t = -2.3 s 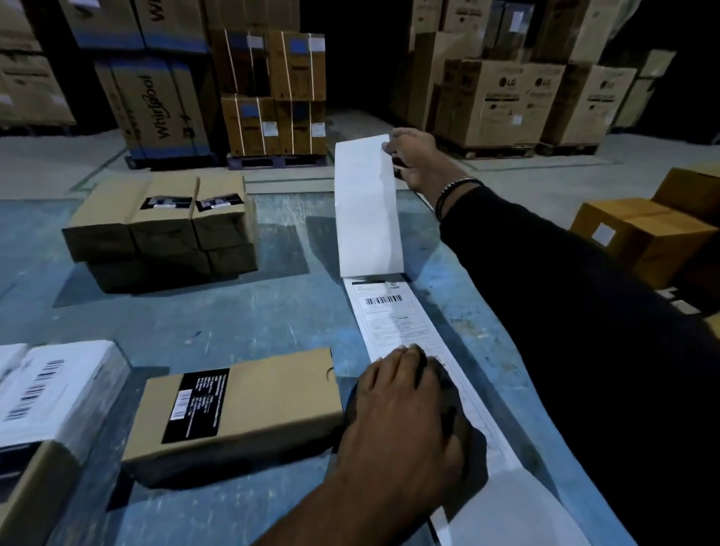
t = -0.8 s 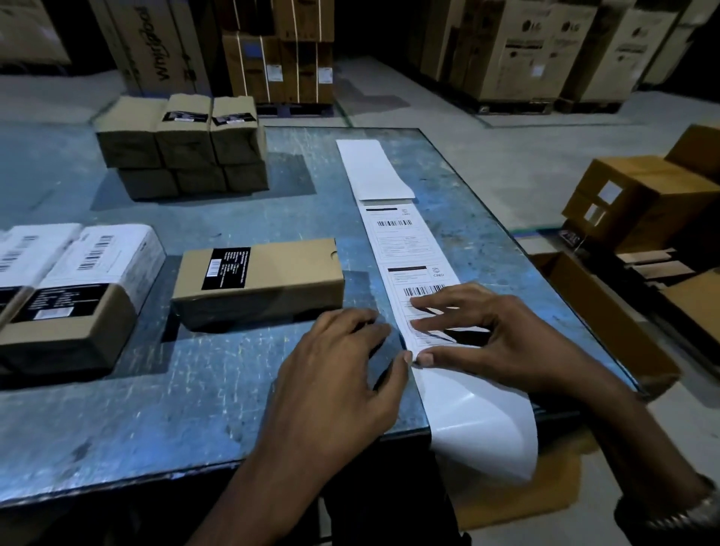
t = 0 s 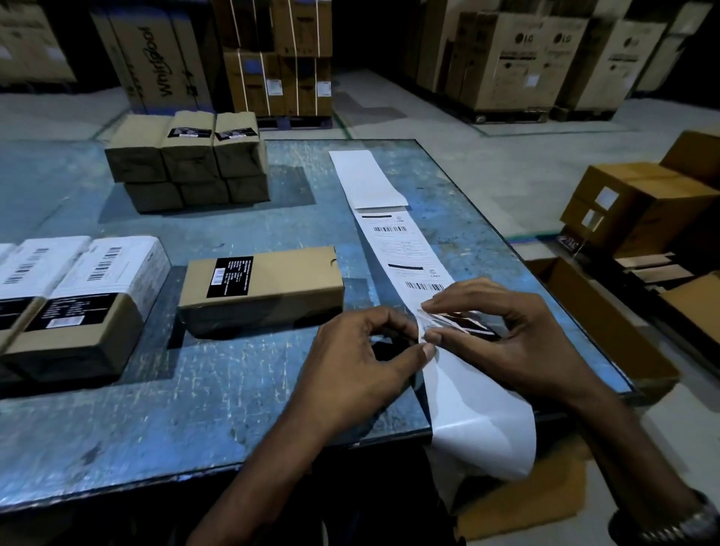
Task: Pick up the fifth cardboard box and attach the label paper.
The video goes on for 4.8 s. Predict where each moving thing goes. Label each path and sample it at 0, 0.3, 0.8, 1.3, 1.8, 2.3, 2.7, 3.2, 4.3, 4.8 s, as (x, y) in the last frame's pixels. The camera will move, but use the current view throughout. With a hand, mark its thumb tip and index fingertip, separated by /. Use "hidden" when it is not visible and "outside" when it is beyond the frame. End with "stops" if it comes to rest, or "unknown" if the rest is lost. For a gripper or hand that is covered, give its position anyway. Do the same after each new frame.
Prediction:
white barcode shipping label: (428, 290) (418, 294) (419, 301) (434, 299) (448, 260) (442, 266) (441, 265) (447, 250) (442, 164) (290, 204)
long white label backing strip: (416, 276) (409, 274) (407, 278) (412, 285) (429, 303) (450, 310) (448, 311) (446, 292) (385, 269) (385, 269)
left hand: (432, 346)/(420, 341) (421, 354)/(397, 316) (415, 359)/(402, 313) (416, 365)/(410, 325) (424, 373)/(432, 332) (455, 317)/(445, 307) (456, 338)/(444, 343) (466, 328)/(466, 316) (388, 162)/(390, 193) (277, 192)/(273, 181)
right hand: (439, 334)/(432, 306) (432, 337)/(426, 316) (429, 333)/(424, 336) (442, 281)/(444, 291) (453, 209)/(453, 211) (434, 227)/(432, 235) (454, 219)/(453, 223) (483, 208)/(484, 215) (482, 131)/(480, 142) (342, 215)/(343, 213)

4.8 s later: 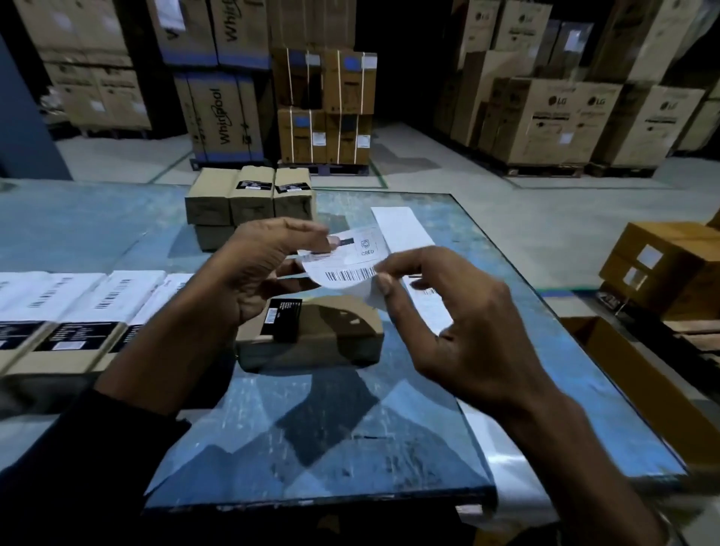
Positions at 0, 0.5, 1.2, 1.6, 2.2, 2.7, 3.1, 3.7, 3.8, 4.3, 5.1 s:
small cardboard box with black sticker: (311, 332) (311, 332) (311, 332) (311, 332) (311, 332) (311, 332) (311, 332) (311, 332) (311, 332) (311, 332) (298, 342)
white barcode shipping label: (344, 259) (350, 282) (339, 323) (344, 326) (344, 328) (343, 329) (344, 331) (343, 335) (343, 337) (347, 333) (322, 331)
left hand: (332, 246)/(328, 235) (322, 242)/(325, 237) (330, 271)/(326, 260) (336, 272)/(328, 249) (339, 276)/(331, 255) (341, 277)/(332, 257) (339, 281)/(331, 259) (340, 286)/(330, 264) (340, 287)/(331, 266) (326, 279)/(308, 254) (283, 355)/(282, 308)
right hand: (394, 274)/(393, 271) (417, 307)/(401, 313) (383, 362)/(372, 383) (383, 361)/(374, 391) (383, 361)/(371, 389) (382, 363)/(371, 388) (386, 359)/(374, 388) (384, 361)/(371, 389) (382, 360)/(372, 392) (390, 326)/(388, 363) (323, 324)/(346, 283)

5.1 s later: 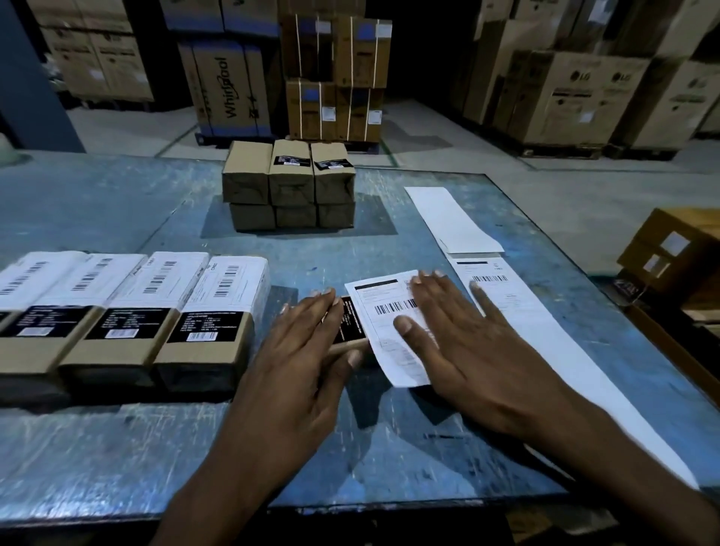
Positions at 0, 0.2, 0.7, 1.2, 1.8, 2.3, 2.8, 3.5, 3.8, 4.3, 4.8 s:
small cardboard box with black sticker: (351, 332) (352, 334) (352, 332) (351, 334) (348, 331) (352, 333) (351, 334) (353, 331) (372, 262) (357, 196) (359, 194)
white barcode shipping label: (394, 324) (377, 316) (398, 326) (387, 324) (399, 299) (394, 326) (385, 320) (405, 322) (432, 267) (411, 214) (406, 218)
left hand: (355, 350)/(343, 297) (348, 359)/(342, 301) (353, 360)/(340, 301) (357, 356)/(342, 300) (348, 358)/(341, 296) (354, 360)/(341, 299) (357, 356)/(342, 304) (367, 359)/(341, 282) (371, 309)/(343, 210) (403, 169)/(314, 150) (399, 183)/(292, 145)
right hand: (404, 318)/(411, 271) (366, 311)/(379, 257) (426, 302)/(446, 264) (399, 325)/(395, 273) (355, 345)/(356, 285) (407, 297)/(423, 258) (384, 322)/(395, 271) (409, 301)/(407, 311) (443, 262)/(416, 250) (418, 213)/(427, 178) (397, 203)/(410, 180)

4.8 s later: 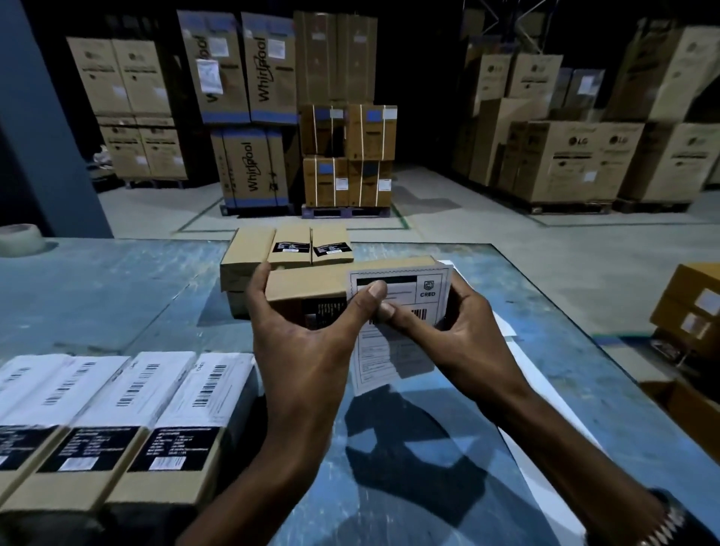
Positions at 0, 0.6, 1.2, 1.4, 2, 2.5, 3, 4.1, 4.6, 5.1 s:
small cardboard box with black sticker: (349, 293) (355, 299) (361, 311) (363, 313) (353, 322) (357, 318) (356, 318) (351, 312) (402, 308) (398, 383)
white barcode shipping label: (396, 324) (401, 331) (399, 347) (404, 349) (400, 356) (400, 358) (397, 356) (394, 342) (450, 321) (415, 353)
left hand: (383, 295)/(277, 251) (382, 304)/(289, 264) (384, 311)/(293, 273) (383, 311)/(293, 283) (343, 295)/(285, 291) (349, 304)/(284, 289) (369, 305)/(280, 282) (343, 272)/(273, 260) (369, 367)/(383, 262) (392, 425)/(404, 364)
right hand: (386, 309)/(401, 278) (406, 299)/(413, 276) (396, 296)/(415, 291) (406, 300)/(414, 283) (471, 277)/(403, 285) (450, 288)/(428, 266) (412, 295)/(423, 263) (409, 303)/(404, 284) (459, 293)/(442, 299) (502, 390)/(439, 299)

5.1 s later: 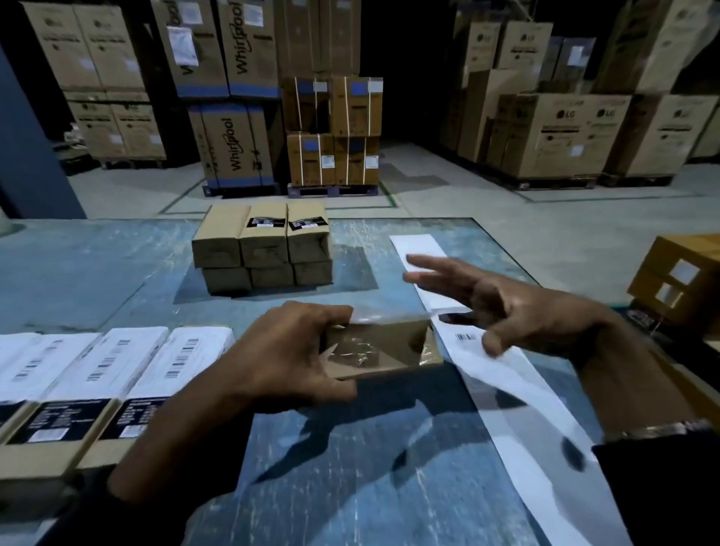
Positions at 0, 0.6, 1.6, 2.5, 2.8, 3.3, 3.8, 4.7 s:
small cardboard box with black sticker: (366, 349) (358, 369) (357, 371) (367, 377) (362, 380) (365, 376) (361, 376) (359, 375)
white barcode shipping label: (382, 320) (387, 325) (395, 339) (392, 346) stops
left hand: (358, 388)/(373, 331) (376, 383)/(381, 318) (391, 383)/(378, 345) (377, 356)/(373, 326) (373, 368)/(373, 324) (402, 358)/(370, 329) (376, 369)/(380, 331) (368, 365)/(383, 334)
right hand: (459, 350)/(407, 267) (421, 373)/(383, 323) (423, 331)/(382, 305) (397, 366)/(375, 350) (393, 378)/(374, 352) (424, 394)/(372, 341) (414, 378)/(381, 342) (394, 368)/(372, 332)

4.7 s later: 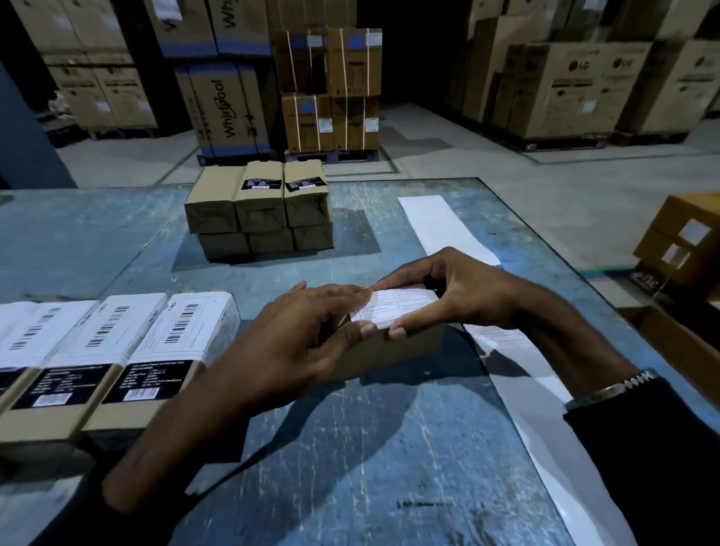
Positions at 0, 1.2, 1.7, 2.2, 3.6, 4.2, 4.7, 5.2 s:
small cardboard box with black sticker: (362, 335) (364, 289) (355, 291) (352, 304) (347, 298) (343, 299) (339, 297) (338, 289)
white barcode shipping label: (394, 307) (387, 263) (376, 273) (372, 287) (366, 280) (362, 280) (374, 291) (374, 286)
left hand: (371, 325)/(386, 294) (385, 329)/(356, 244) (405, 313)/(366, 229) (398, 318)/(351, 260) (391, 308)/(339, 254) (391, 311)/(336, 258) (357, 322)/(338, 253) (345, 318)/(338, 250)
right hand: (399, 328)/(375, 293) (405, 213)/(383, 217) (391, 248)/(367, 219) (378, 225)/(355, 229) (389, 222)/(357, 221) (391, 250)/(360, 230) (382, 219)/(356, 252) (399, 208)/(353, 230)

